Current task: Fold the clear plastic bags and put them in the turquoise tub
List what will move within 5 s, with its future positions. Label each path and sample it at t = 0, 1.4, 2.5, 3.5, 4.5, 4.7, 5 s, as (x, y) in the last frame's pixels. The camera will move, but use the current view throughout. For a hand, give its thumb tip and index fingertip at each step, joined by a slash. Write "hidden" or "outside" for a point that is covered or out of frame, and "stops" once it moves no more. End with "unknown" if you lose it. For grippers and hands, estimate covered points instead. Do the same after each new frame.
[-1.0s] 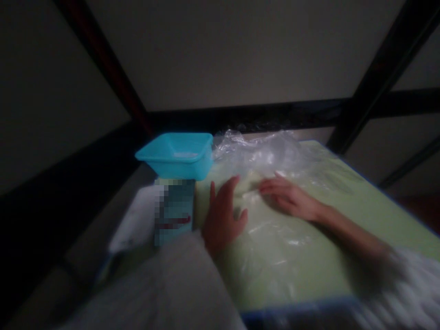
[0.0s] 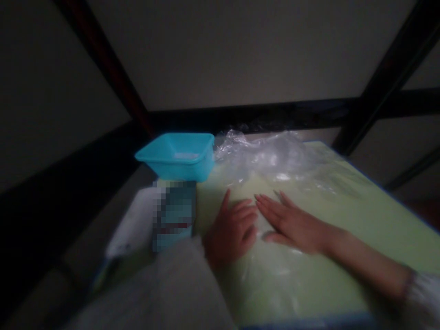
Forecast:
flat clear plastic bag: (267, 246) (262, 239) (263, 238) (264, 238) (256, 232) (256, 230) (254, 229)
left hand: (256, 228)/(262, 225) (244, 218)/(244, 199) (254, 227)/(253, 235) (241, 215)/(242, 209) (246, 260)/(251, 256) (241, 252)/(249, 253) (243, 261)/(253, 264)
right hand: (265, 243)/(255, 206) (272, 231)/(265, 192) (275, 232)/(274, 196) (285, 218)/(283, 187) (271, 271)/(283, 273) (271, 268)/(283, 273) (268, 248)/(274, 257)

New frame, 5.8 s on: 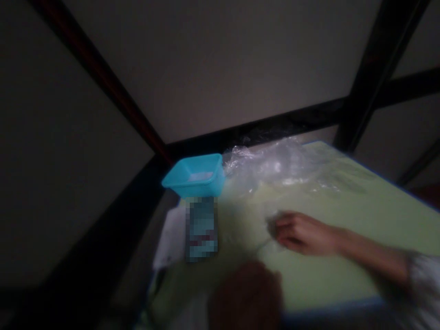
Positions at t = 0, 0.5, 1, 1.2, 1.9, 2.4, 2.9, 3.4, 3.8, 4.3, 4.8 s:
flat clear plastic bag: (263, 229) (268, 231) (272, 226) (275, 226) (279, 228) (279, 237) (286, 243) (288, 246) (288, 246) (289, 243) (293, 249)
left hand: (271, 297)/(275, 296) (278, 271)/(280, 276) (293, 298)/(285, 242) (291, 297)/(277, 234) (261, 241)/(256, 219) (262, 239)/(254, 215) (252, 233)/(247, 210) (260, 244)/(252, 214) (269, 251)/(263, 219) (299, 308)/(309, 280) (294, 307)/(315, 298)
right hand: (280, 243)/(287, 251) (282, 234)/(286, 241) (292, 245)/(294, 248) (295, 246)/(301, 252) (303, 225)/(320, 239) (327, 291)/(319, 308) (287, 199)/(292, 211) (297, 225)/(306, 237) (287, 212)/(279, 211) (289, 213)/(280, 207) (283, 220)/(269, 206)

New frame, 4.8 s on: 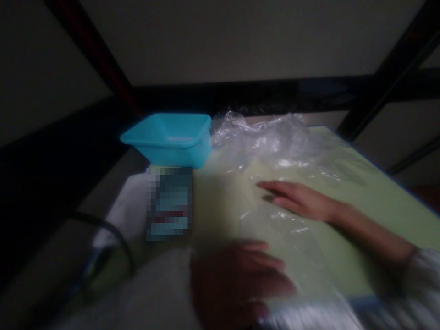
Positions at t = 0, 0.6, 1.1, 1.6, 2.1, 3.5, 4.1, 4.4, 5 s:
flat clear plastic bag: (280, 238) (279, 243) (278, 243) (276, 244) (274, 243) (274, 243) (272, 240) (273, 238) (273, 232)
left hand: (279, 313)/(300, 295) (244, 220)/(248, 202) (245, 223)/(248, 198) (238, 211)/(236, 191) (237, 204)/(228, 184) (236, 200)/(238, 181) (234, 204)/(236, 185) (242, 213)/(248, 196) outside/(298, 271)
right hand: (272, 204)/(259, 187) (273, 202)/(259, 184) (275, 198)/(261, 190) (275, 200)/(260, 188) (275, 200)/(261, 187) (275, 202)/(261, 188) (274, 201)/(261, 185) (276, 195)/(263, 182) (270, 196)/(255, 184)

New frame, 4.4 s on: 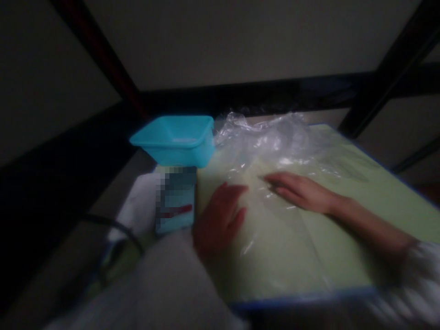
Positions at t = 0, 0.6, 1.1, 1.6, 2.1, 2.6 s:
left hand: (244, 209)/(249, 193) outside/(298, 264) (292, 325)/(304, 288) (291, 325)/(306, 280) outside/(309, 297) (295, 316)/(310, 285)
right hand: (277, 192)/(264, 179) (271, 193)/(257, 182) (275, 188)/(259, 177) (272, 195)/(257, 178) (272, 197)/(257, 179) (291, 183)/(274, 167)

